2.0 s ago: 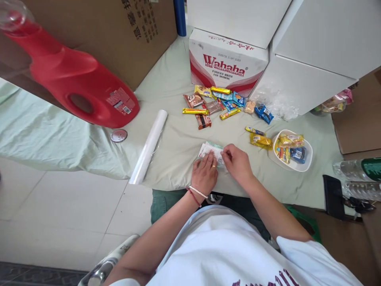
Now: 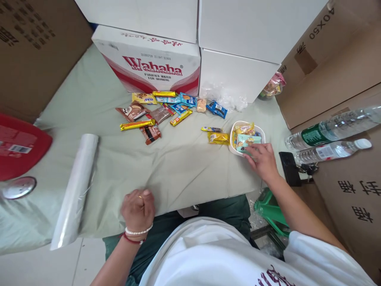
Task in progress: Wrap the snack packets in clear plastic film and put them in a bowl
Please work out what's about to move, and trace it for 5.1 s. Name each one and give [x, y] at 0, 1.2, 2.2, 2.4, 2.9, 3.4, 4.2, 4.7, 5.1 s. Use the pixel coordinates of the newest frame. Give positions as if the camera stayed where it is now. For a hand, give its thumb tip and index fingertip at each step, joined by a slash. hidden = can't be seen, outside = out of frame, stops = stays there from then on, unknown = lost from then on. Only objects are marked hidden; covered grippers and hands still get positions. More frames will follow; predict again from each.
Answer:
mint green snack packet: [248, 142] hidden [252, 135] stops
clear plastic film sheet: hidden [209, 105] [176, 181] [170, 182] [164, 166] [154, 178] [169, 177] stops
left hand: [148, 191]/[150, 203] [142, 191]/[146, 192] [165, 180]/[166, 182] [148, 180]/[152, 184] [155, 182]/[161, 179] unknown
right hand: [247, 154]/[243, 149] [221, 102]/[223, 103] [191, 161]/[194, 162] [195, 149]/[198, 149] [158, 175]/[168, 176] [187, 170]/[193, 172] [190, 176]/[185, 165] [191, 138]/[188, 139] [164, 119]/[161, 109]

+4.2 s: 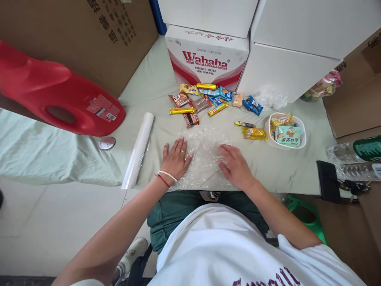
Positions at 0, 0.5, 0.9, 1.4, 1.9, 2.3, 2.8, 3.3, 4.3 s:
clear plastic film sheet: [204, 157] [204, 157] [205, 158] [205, 158] [205, 158] [205, 158] [205, 158] [205, 158] [203, 145]
brown snack packet with red ends: [201, 103] [201, 103] [200, 105] [199, 153] [202, 156] [202, 156] hidden hidden hidden
orange-brown snack packet with dark stripe: [191, 119] [191, 119] [191, 119] [191, 119] [186, 116] [207, 118] [200, 154] stops
left hand: [191, 154]/[187, 140] [190, 155]/[187, 140] [190, 155]/[187, 140] [190, 155]/[187, 140] [189, 155]/[187, 140] [187, 153]/[187, 141] [187, 153]/[187, 141] [185, 152]/[185, 139] [171, 144]/[171, 141]
right hand: [222, 160]/[218, 150] [226, 128]/[222, 129] [203, 108]/[201, 99] [200, 162]/[200, 148] [184, 119]/[191, 110] [209, 122]/[209, 116] [201, 164]/[197, 153] [204, 167]/[201, 150] [232, 150]/[229, 145]

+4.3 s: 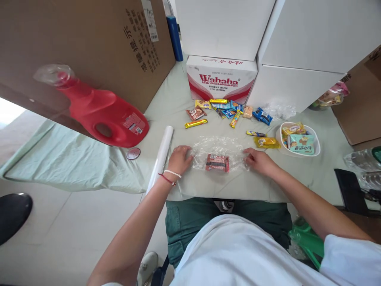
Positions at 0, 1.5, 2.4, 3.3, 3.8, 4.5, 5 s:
clear plastic film sheet: [218, 155] [216, 162] [226, 162] [216, 160] [294, 141] stops
orange-brown snack packet with dark stripe: [217, 163] [216, 162] [219, 161] [215, 160] [294, 141] stops
right hand: [246, 159]/[243, 154] [220, 173]/[208, 166] [236, 161]/[234, 160] [208, 167]/[212, 155] [307, 140]/[296, 133] [289, 134]/[284, 135] [301, 120]/[294, 116]

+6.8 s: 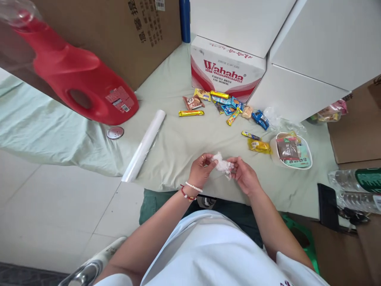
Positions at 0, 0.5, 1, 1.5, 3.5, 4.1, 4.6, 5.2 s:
clear plastic film sheet: [223, 164] [222, 166] [226, 168] [225, 174] [217, 161] [209, 165] [254, 169] [219, 154]
left hand: [221, 161]/[216, 160] [203, 159]/[200, 161] [226, 172]/[220, 173] [222, 178]/[217, 179] [192, 154]/[189, 154] [184, 156]/[181, 153] [205, 163]/[214, 164] [193, 161]/[201, 164]
right hand: [235, 159]/[227, 163] [237, 167]/[237, 167] [222, 187]/[218, 186] [229, 169]/[227, 169] [226, 158]/[227, 161] [229, 158]/[230, 158] [228, 160]/[227, 154] [226, 154]/[224, 151]

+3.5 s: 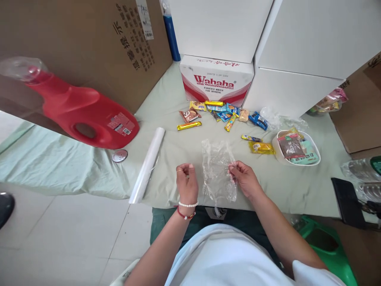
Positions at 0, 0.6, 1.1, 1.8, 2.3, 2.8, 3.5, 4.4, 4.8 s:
clear plastic film sheet: [218, 171] [212, 175] [258, 172] [220, 161] [228, 159] [214, 156] [220, 157] [211, 163] [213, 167]
left hand: [194, 166]/[191, 166] [186, 169]/[183, 166] [207, 174]/[217, 174] [196, 172]/[205, 175] [224, 163]/[218, 154] [190, 150]/[190, 143] [205, 150]/[202, 154] [205, 170]/[204, 156] [203, 169]/[203, 155]
right hand: [228, 166]/[230, 168] [232, 165]/[233, 164] [231, 166]/[229, 160] [229, 160]/[227, 157] [231, 161]/[229, 149] [233, 159]/[233, 150] [238, 155]/[239, 153] [223, 164]/[221, 156] [250, 161]/[245, 159]

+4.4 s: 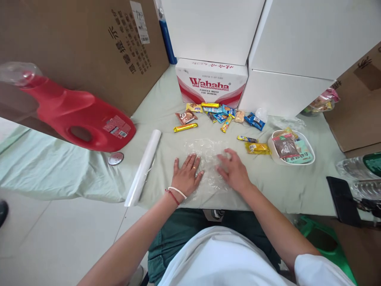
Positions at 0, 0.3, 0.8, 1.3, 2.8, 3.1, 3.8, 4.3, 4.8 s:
crumpled clear plastic film: [287, 122] [287, 122] [287, 122] hidden hidden [268, 122] stops
dark blue snack packet: [254, 121] [254, 121] [254, 121] [254, 121] [252, 114] [264, 98] [219, 154] [207, 163] [209, 163]
left hand: [202, 172]/[201, 158] [199, 171]/[199, 157] [195, 175]/[196, 158] [195, 175]/[196, 157] [196, 174]/[197, 158] [196, 174]/[197, 159] [197, 175]/[194, 158] [198, 175]/[194, 158] [189, 171]/[193, 161]
right hand: [219, 166]/[218, 157] [246, 162]/[241, 160] [269, 165]/[262, 158] unknown

